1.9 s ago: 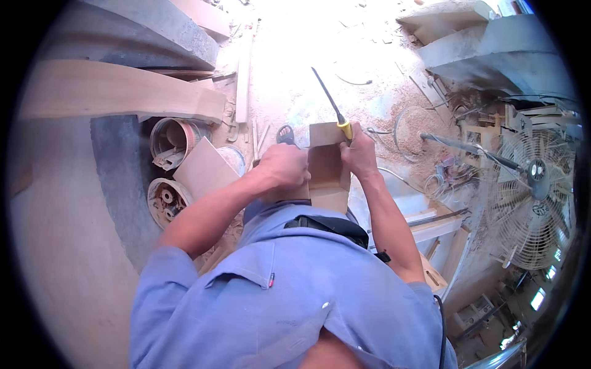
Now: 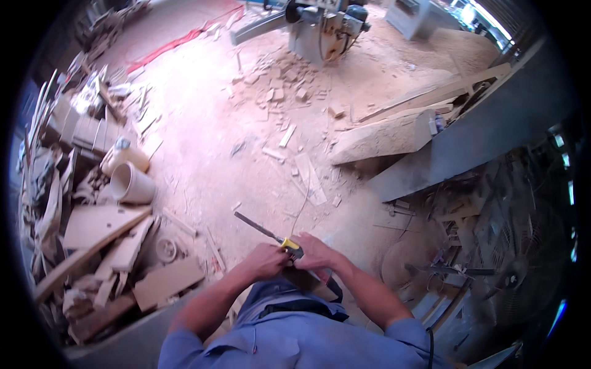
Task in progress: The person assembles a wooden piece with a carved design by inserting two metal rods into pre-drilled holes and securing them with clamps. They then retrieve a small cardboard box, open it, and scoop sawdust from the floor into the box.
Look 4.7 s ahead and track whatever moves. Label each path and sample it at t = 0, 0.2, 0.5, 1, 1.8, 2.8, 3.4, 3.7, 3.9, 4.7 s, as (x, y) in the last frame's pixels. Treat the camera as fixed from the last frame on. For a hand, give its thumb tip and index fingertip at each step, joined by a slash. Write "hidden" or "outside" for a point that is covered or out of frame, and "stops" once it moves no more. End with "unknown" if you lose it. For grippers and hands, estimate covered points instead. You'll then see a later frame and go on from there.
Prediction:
small cardboard box: (301, 276) (295, 258) (292, 215) (305, 178) (298, 116) (341, 76) (361, 57) (368, 65) (377, 52) (400, 49)
yellow-handled file: (275, 237) (276, 215) (278, 170) (306, 148) (335, 113) (341, 69) (373, 63) (388, 69) (391, 55) (408, 67)
white paper slip: hidden hidden hidden hidden (304, 127) hidden (364, 51) (367, 41) (383, 45) hidden
left hand: (286, 265)/(284, 263) (280, 248)/(285, 241) (278, 205)/(282, 197) (285, 166)/(285, 166) (290, 116)/(288, 120) (337, 73)/(337, 74) (357, 49)/(360, 49) (366, 42)/(367, 37) (382, 46)/(373, 50) (403, 45)/(399, 48)
right hand: (296, 262)/(293, 248) (287, 246)/(288, 232) (284, 191)/(286, 184) (308, 161)/(310, 154) (320, 113)/(327, 113) (341, 71)/(344, 71) (370, 63)/(372, 63) (381, 67)/(383, 68) (386, 57)/(388, 59) (402, 65)/(402, 71)

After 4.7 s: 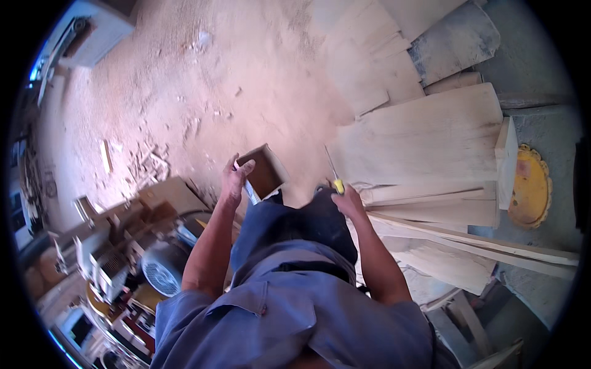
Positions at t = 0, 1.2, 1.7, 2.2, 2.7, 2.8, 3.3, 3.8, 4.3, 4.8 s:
small cardboard box: (261, 173) (290, 82) (306, 100) (311, 101) (310, 98) (311, 99) (310, 99) (309, 98) (304, 99) (295, 95)
yellow-handled file: (335, 175) (299, 143) (296, 128) (296, 128) (296, 128) (296, 128) (296, 128) (296, 128) (296, 128) (283, 140)
left hand: (253, 164)/(241, 156) (294, 74)/(284, 66) (310, 98)/(305, 84) (319, 101)/(315, 87) (318, 100)/(313, 88) (319, 101)/(314, 89) (316, 99)/(312, 87) (317, 97)/(310, 86) (310, 102)/(311, 91) (295, 89)/(299, 88)
right hand: (335, 197)/(341, 191) (290, 164)/(295, 162) (314, 143)/(319, 147) (329, 118)/(342, 117) (334, 110)/(338, 112) (340, 113)/(346, 116) (320, 128)/(329, 126) (318, 103)/(325, 100) (300, 110)/(303, 109) (273, 146)/(277, 143)

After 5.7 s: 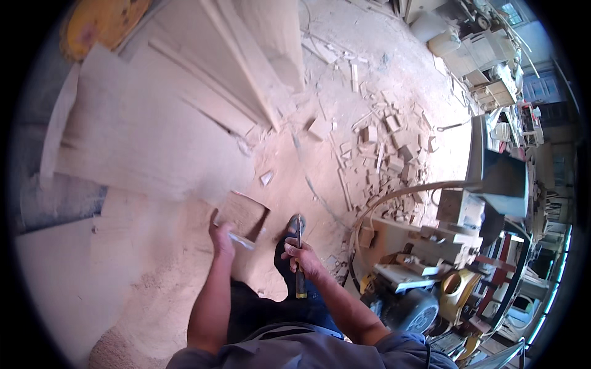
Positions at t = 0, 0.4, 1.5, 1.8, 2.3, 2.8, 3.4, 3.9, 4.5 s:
small cardboard box: (241, 219) (326, 143) outside outside outside outside outside outside hidden
yellow-handled file: (300, 261) (368, 144) outside outside outside outside outside outside hidden
left hand: (232, 223)/(223, 207) (314, 145)/(299, 134) outside outside outside outside outside outside unknown
right hand: (288, 244)/(285, 241) (342, 151)/(339, 145) (403, 11)/(398, 14) outside outside outside outside outside unknown

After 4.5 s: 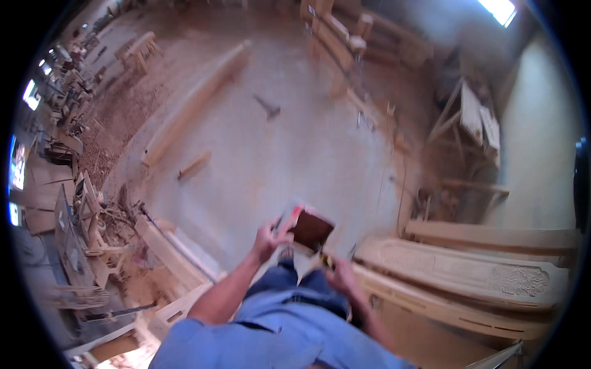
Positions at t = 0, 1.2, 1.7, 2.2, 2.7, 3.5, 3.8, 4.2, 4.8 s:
small cardboard box: (306, 229) (310, 31) (309, 20) (304, 26) (291, 27) (294, 17) (293, 17) (297, 20) (298, 21)
yellow-handled file: (323, 256) (318, 32) (315, 19) (303, 26) (302, 36) (311, 33) (311, 23) (307, 30) (311, 29)
left hand: (292, 237)/(285, 216) (302, 26)/(299, 31) (303, 15)/(303, 20) (300, 21)/(304, 25) (289, 21)/(292, 25) (293, 11)/(296, 16) (292, 10)/(294, 16) (295, 14)/(300, 18) (296, 15)/(299, 20)
right hand: (325, 269)/(325, 252) (324, 33)/(321, 33) (316, 20)/(318, 20) (300, 24)/(304, 28) (298, 35)/(304, 38) (310, 32)/(311, 33) (310, 20)/(313, 24) (305, 28)/(309, 32) (314, 28)/(313, 29)

